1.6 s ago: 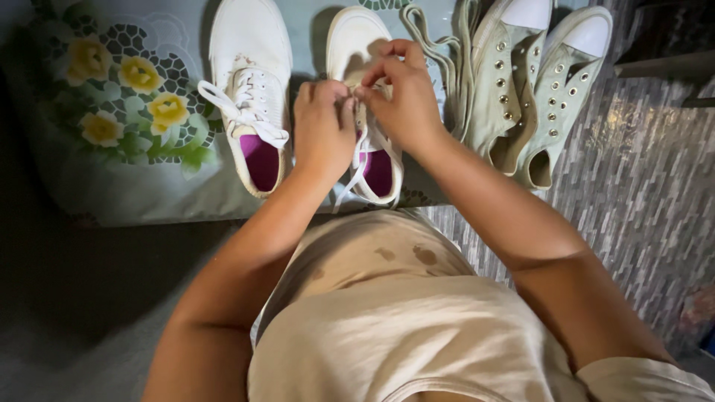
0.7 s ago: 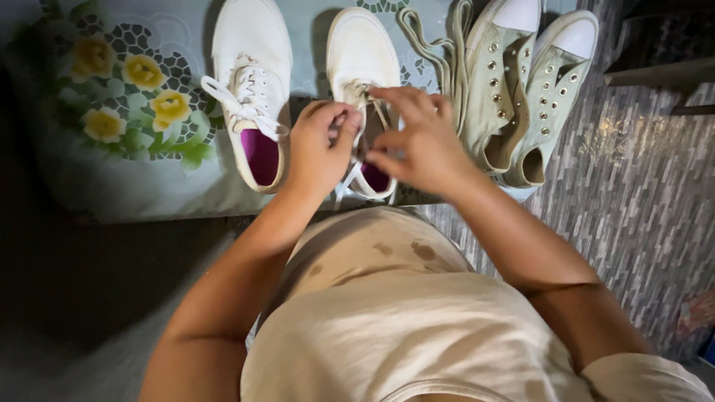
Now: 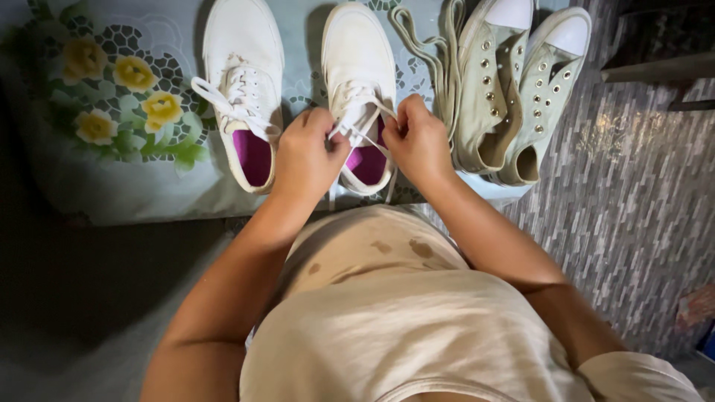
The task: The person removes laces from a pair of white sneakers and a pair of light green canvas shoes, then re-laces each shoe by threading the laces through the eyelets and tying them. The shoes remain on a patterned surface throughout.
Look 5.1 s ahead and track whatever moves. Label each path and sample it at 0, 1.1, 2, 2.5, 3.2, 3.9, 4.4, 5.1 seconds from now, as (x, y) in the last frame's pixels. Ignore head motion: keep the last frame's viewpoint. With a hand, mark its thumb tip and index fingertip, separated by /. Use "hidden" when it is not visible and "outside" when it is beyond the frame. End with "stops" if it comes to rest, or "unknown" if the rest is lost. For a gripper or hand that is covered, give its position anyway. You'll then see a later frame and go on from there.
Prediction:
white shoelace: (357, 115) (360, 118) (373, 88) (373, 82) (373, 83) (356, 137) (346, 140) (361, 90)
left hand: (338, 132)/(329, 128) (366, 131)/(368, 142) (359, 126)/(362, 112) (369, 121)/(366, 113) (366, 118)/(364, 106) (325, 231)/(311, 228) (343, 285)/(320, 275) (358, 116)/(352, 107)
right hand: (387, 119)/(403, 118) (379, 185)/(378, 177) outside (394, 90)/(398, 83) (378, 90)/(384, 83) (368, 118)/(376, 124) (376, 100)/(377, 103) (369, 103)/(375, 99)

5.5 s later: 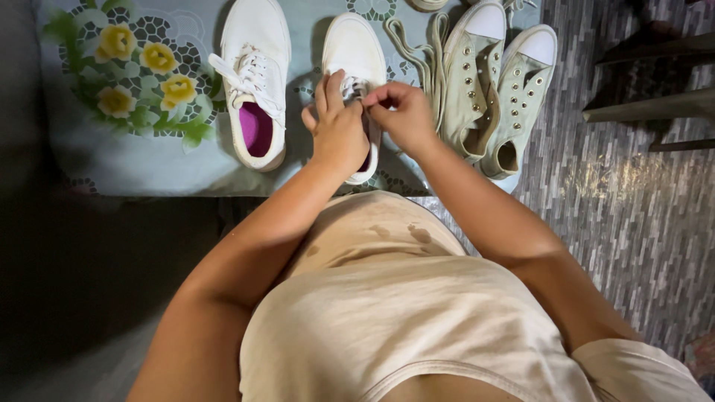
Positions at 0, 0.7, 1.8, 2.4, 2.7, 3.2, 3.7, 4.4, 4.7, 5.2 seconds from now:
white sneaker with purple insole: (354, 96) (354, 98) (351, 97) (350, 102) (349, 101) (348, 101) (349, 114) (350, 104) stops
white shoelace: (355, 92) (340, 138) (351, 94) (350, 97) (351, 105) (360, 111) (350, 79) (350, 103) (335, 88) (341, 91)
left hand: (357, 122)/(364, 106) (362, 98)/(357, 92) (347, 142)/(344, 136) (342, 129)/(341, 114) (339, 126)/(338, 110) (342, 126)/(336, 115) (367, 137)/(378, 127) (351, 143)/(353, 131) (333, 103)/(327, 98) (341, 109)/(333, 105)
right hand: (370, 105)/(371, 96) (368, 102)/(368, 99) (362, 129)/(360, 112) (352, 138)/(361, 125) (364, 123)/(365, 113) (434, 120)/(420, 132) (378, 101)/(378, 88) (349, 113)/(334, 89) (361, 91)/(389, 24) (358, 120)/(356, 110)

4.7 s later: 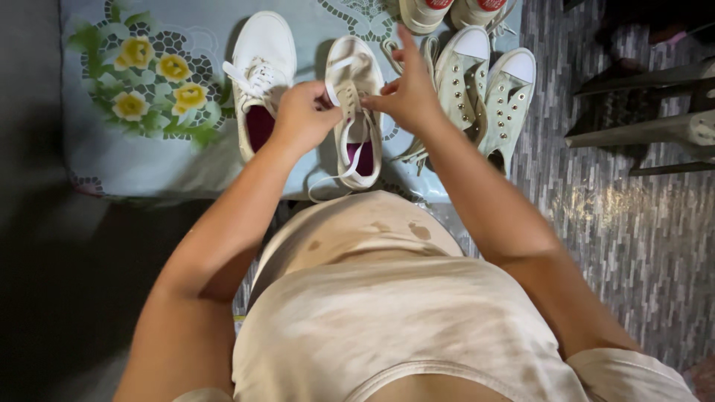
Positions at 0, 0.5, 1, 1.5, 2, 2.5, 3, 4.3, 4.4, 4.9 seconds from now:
white shoelace: (344, 95) (349, 99) (351, 100) (355, 99) (366, 130) (360, 122) (361, 111) (357, 102) stops
left hand: (342, 109)/(336, 104) (348, 116)/(341, 112) (355, 127)/(352, 119) (353, 121)/(346, 111) (348, 118)/(336, 98) (357, 127)/(344, 120) (349, 131)/(357, 115) (349, 119)/(336, 99) (351, 127)/(340, 104) (351, 151)/(354, 143)
right hand: (368, 99)/(397, 38) (364, 127)/(363, 117) (364, 122)/(364, 115) (374, 148)/(375, 142) (435, 231)/(436, 234) (373, 126)/(390, 119) (382, 136)/(380, 119) (373, 119)/(384, 93) (374, 135)/(389, 99) (402, 159)/(400, 146)

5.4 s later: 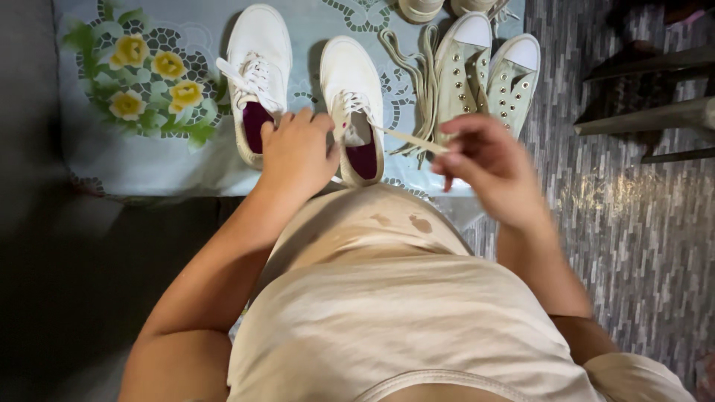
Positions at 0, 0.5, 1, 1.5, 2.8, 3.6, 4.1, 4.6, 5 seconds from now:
white shoelace: (369, 121) (353, 106) (359, 102) (360, 71) (342, 101) (352, 121) (354, 125) (353, 122) (350, 105)
left hand: (335, 145)/(329, 132) (341, 135)/(338, 126) (352, 145)/(333, 136) (356, 97)/(348, 70) (334, 109)/(328, 106) (349, 122)/(314, 95) (346, 119)/(339, 114) (343, 121)/(340, 117) (346, 130)/(336, 117)
right hand: (450, 156)/(446, 132) (464, 143)/(458, 136) (380, 104)/(386, 107) (365, 65)/(370, 68) (354, 132)/(352, 118) (409, 183)/(415, 183) (436, 197)/(441, 200) (354, 122)/(350, 110) (359, 133)/(365, 124)

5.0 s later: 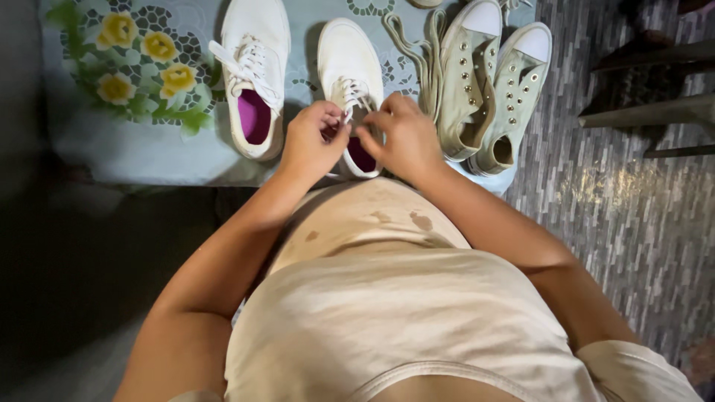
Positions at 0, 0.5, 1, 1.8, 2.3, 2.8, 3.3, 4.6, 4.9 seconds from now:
white shoelace: (352, 100) (350, 105) (350, 109) (349, 113) (356, 113) (357, 97) (354, 90) (351, 82) (348, 83)
left hand: (348, 126)/(338, 113) (347, 120)/(334, 118) (352, 138)/(352, 138) (340, 143)/(345, 148) (340, 143)/(330, 142) (351, 140)/(349, 129) (354, 125)/(349, 113) stops
right hand: (361, 130)/(367, 120) (361, 162)/(367, 154) (365, 151)/(359, 150) (362, 155)/(365, 152) (424, 113)/(415, 126) (484, 16)/(474, 19) (381, 72)/(377, 75) (365, 99)/(371, 87) (359, 106)/(360, 80)

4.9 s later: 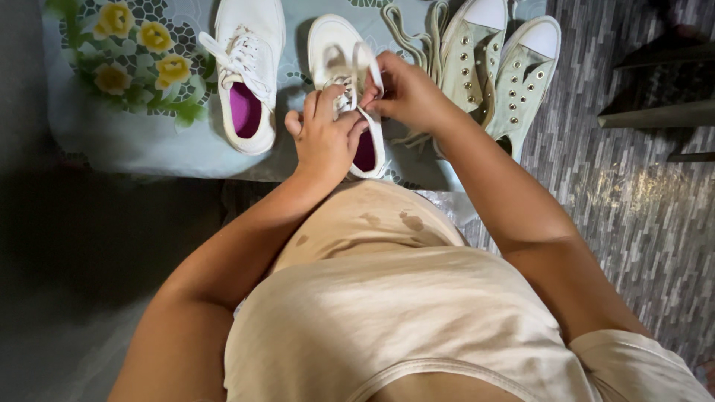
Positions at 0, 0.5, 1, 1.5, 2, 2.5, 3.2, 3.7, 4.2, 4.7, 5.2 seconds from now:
white sneaker with purple insole: (347, 95) (345, 101) (356, 86) (356, 85) (362, 89) (364, 92) (369, 100) (373, 106) (373, 106) (375, 105) (360, 114)
white shoelace: (357, 85) (361, 101) (362, 105) (357, 87) (361, 93) (361, 98) (373, 104) (383, 109) (371, 96) (372, 93) (359, 101)
left hand: (362, 130)/(357, 119) (361, 149)/(355, 140) (384, 264)/(374, 257) (350, 108)/(338, 97) (346, 109)/(337, 96) (362, 146)/(350, 145) (414, 118)/(404, 112) (385, 90)/(403, 86) (314, 98)/(308, 57) (366, 135)/(349, 119) (343, 139)/(337, 118)
right hand: (367, 108)/(370, 82) (371, 144)/(381, 142) (371, 124)/(382, 125) (369, 103)/(386, 91) (374, 106)/(384, 90) (385, 137)/(383, 127) (420, 133)/(405, 102) (415, 120)/(398, 115) (444, 113)/(424, 98) (378, 145)/(379, 135) (396, 100)/(378, 87)

